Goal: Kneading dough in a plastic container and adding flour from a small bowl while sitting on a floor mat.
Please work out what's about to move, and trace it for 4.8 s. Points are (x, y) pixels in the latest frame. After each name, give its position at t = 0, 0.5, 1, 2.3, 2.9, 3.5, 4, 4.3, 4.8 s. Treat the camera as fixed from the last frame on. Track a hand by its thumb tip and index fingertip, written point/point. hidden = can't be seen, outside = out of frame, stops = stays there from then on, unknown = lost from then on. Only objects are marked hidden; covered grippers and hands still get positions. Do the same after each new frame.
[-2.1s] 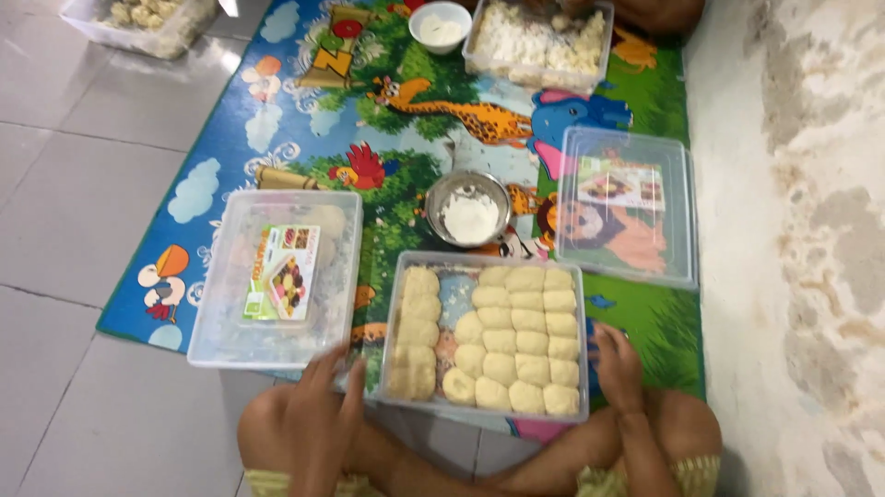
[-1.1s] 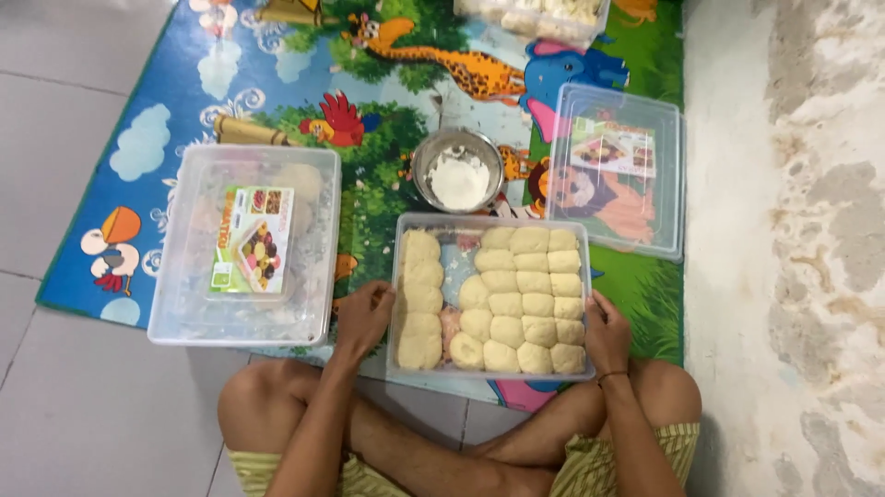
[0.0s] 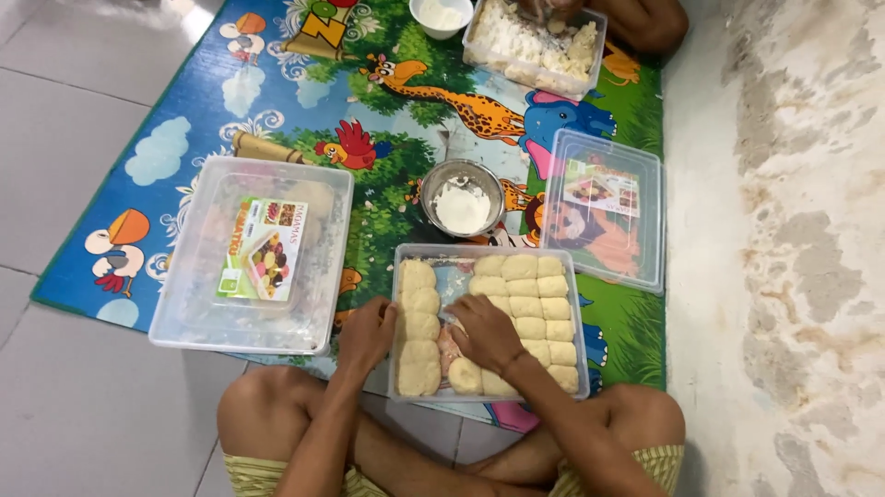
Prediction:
small piece of dough: hidden hidden hidden (474, 322) (473, 320) (473, 327) (480, 337) (484, 340) (502, 352)
right hand: (452, 331)/(445, 311) (455, 329)/(464, 315) (467, 333)/(471, 327) (477, 312)/(475, 307) (477, 341)/(460, 315) (482, 364)/(457, 338) (490, 365)/(472, 353) (489, 354)/(478, 354) (528, 361)/(514, 362)

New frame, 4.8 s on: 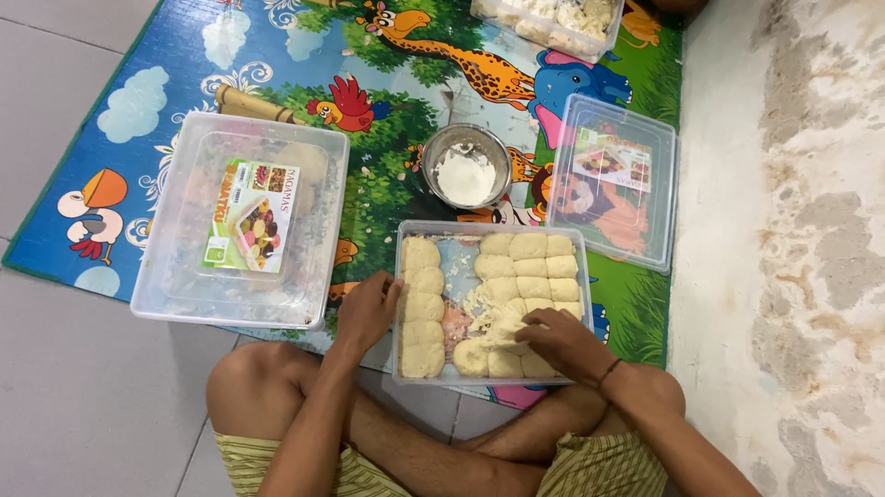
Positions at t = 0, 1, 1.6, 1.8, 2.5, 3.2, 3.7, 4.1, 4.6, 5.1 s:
steel bowl of flour: (465, 167) (465, 167) (465, 167) (465, 167) (465, 167) (465, 167) (465, 167) (456, 158) (456, 288) (473, 305)
small piece of dough: (506, 330) (513, 325) (523, 328) (514, 328) (521, 313) (519, 321) (528, 316) stops
left hand: (394, 277)/(391, 296) (393, 275)/(390, 290) (396, 274)/(393, 289) (396, 274)/(393, 288) (396, 274)/(394, 289) (398, 280)/(390, 291) (399, 277)/(390, 291) (398, 271)/(391, 276) (426, 276)/(397, 258) (437, 304)/(425, 270)
right hand: (531, 340)/(517, 340) (522, 347)/(517, 331) (552, 347)/(545, 328) (554, 343)/(547, 323) (510, 329)/(506, 315) (520, 334)/(521, 313) (515, 217)/(526, 203) (491, 173)/(495, 165) (493, 275)/(505, 252) (457, 328)/(450, 296)

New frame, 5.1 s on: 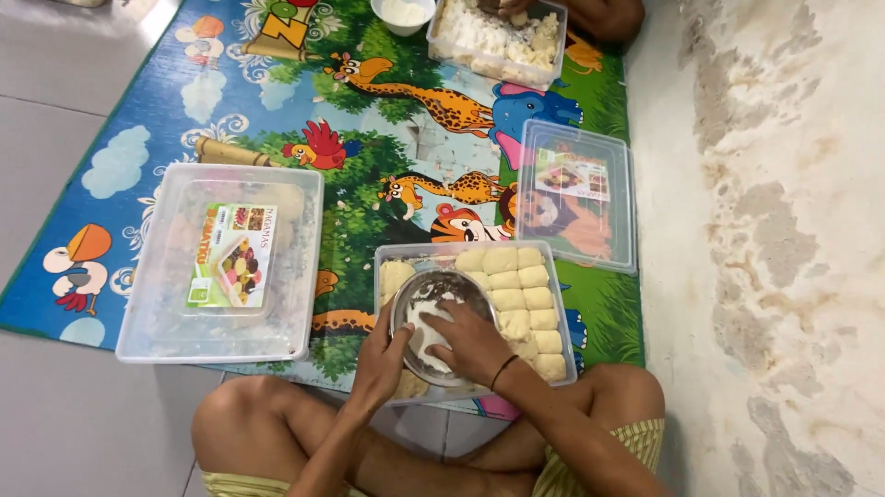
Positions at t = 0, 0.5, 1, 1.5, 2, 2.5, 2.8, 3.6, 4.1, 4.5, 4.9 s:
steel bowl of flour: (442, 326) (424, 317) (388, 295) (380, 293) (395, 300) (422, 319) (424, 321) (344, 279) (345, 277) (363, 283) (410, 302)
left hand: (408, 327)/(396, 297) (395, 322)/(379, 292) (357, 307)/(334, 282) (348, 308)/(327, 280) (365, 309)/(348, 282) (388, 326)/(380, 292) (387, 323)/(379, 293) (306, 301)/(293, 284) (309, 298)/(296, 281) (328, 300)/(318, 284) (371, 309)/(365, 287)
right hand: (431, 350)/(422, 320) (459, 305)/(451, 290) (551, 275)/(536, 268) (501, 324)/(480, 326) (519, 326)/(507, 309) (428, 353)/(426, 330) (433, 351)/(422, 345) (423, 271)/(409, 263) (470, 331)/(456, 334) (521, 293)/(492, 283) (469, 319)/(450, 299)

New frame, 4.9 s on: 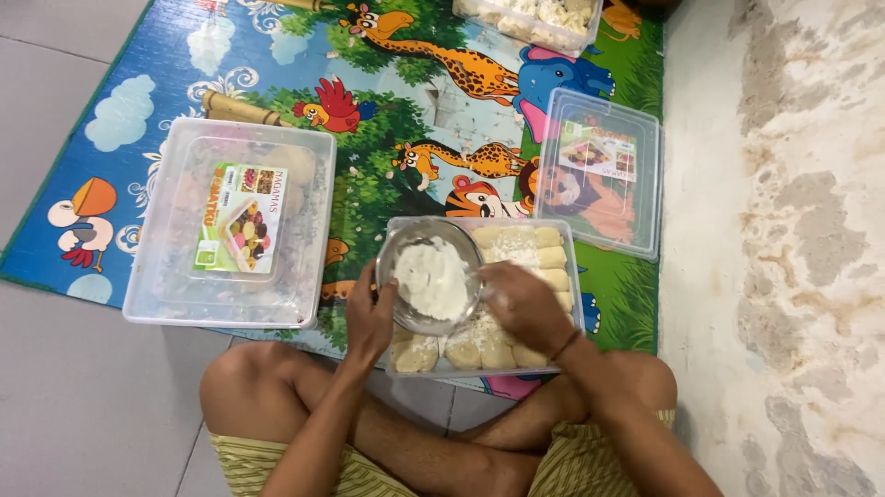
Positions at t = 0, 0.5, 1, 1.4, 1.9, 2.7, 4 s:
steel bowl of flour: (430, 276) (446, 290) (420, 268) (412, 263) stops
left hand: (391, 282)/(383, 258) (400, 293)/(399, 266) (375, 280)/(373, 258) (365, 276)/(365, 255) stops
right hand: (491, 298)/(472, 276) (433, 324)/(429, 312) (511, 267)/(502, 253) (583, 277)/(562, 264) (507, 336)/(504, 299) (540, 317)/(541, 289) (529, 321)/(522, 292)

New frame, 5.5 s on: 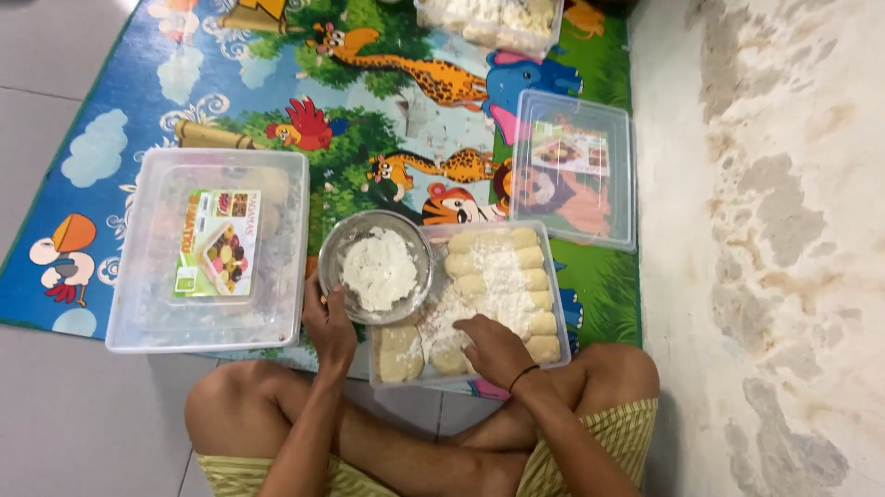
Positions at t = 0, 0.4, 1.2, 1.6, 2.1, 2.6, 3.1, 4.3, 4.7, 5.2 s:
steel bowl of flour: (375, 268) (374, 268) (378, 266) (379, 264) (383, 265) (417, 291) (422, 300) (397, 275) (395, 274) (391, 271)
small piece of dough: hidden (457, 330) (473, 305) (476, 313) hidden hidden hidden hidden hidden hidden
left hand: (335, 289)/(327, 265) (331, 288)/(324, 265) (336, 285)/(332, 262) (336, 285)/(333, 262) (340, 283)/(337, 262) (369, 296)/(370, 270) (376, 301)/(376, 275) (352, 290)/(350, 271) (350, 290)/(349, 270) (345, 288)/(345, 268)
right hand: (469, 349)/(455, 328) (454, 334)/(445, 320) (490, 285)/(463, 279) (496, 279)/(483, 287) (466, 291)/(458, 278) (430, 304)/(426, 280) (407, 331)/(408, 333) (552, 318)/(534, 308) (513, 263)/(513, 237) (483, 305)/(484, 278)

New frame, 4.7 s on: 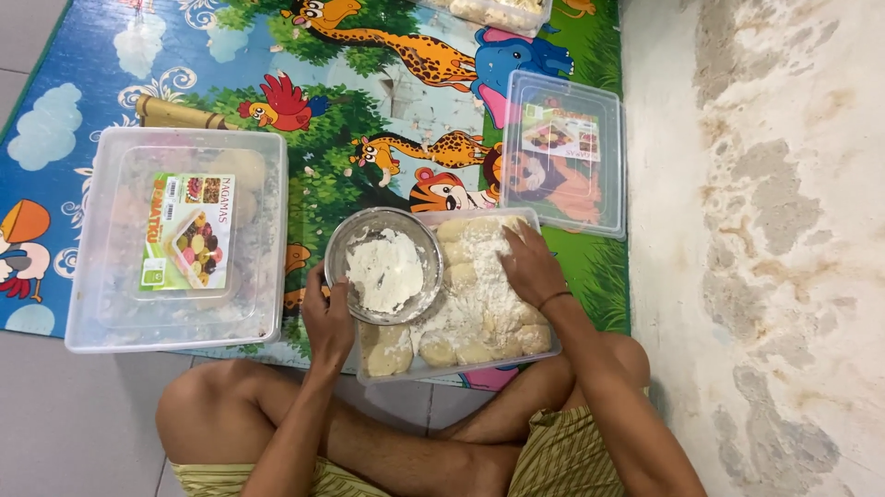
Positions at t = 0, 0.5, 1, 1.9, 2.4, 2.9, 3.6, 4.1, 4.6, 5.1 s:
steel bowl of flour: (383, 266) (379, 263) (357, 254) (362, 255) (419, 292) (398, 276) (332, 241) (329, 240) (362, 248) (385, 265)
left hand: (336, 283)/(335, 262) (330, 281)/(330, 260) (315, 278)/(309, 257) (321, 278)/(315, 257) (369, 288)/(372, 268) (350, 281)/(347, 261) (299, 275)/(287, 257) (294, 276)/(285, 257) (322, 272)/(312, 252) (336, 280)/(338, 260)
right hand: (504, 257)/(504, 231) (472, 299)/(474, 272) (490, 328)/(500, 294) (426, 290)/(429, 263) (409, 326)/(412, 289) (407, 317)/(394, 302) (397, 287)/(388, 290) (399, 372)/(374, 358) (418, 320)/(415, 285) (452, 295)/(458, 272)

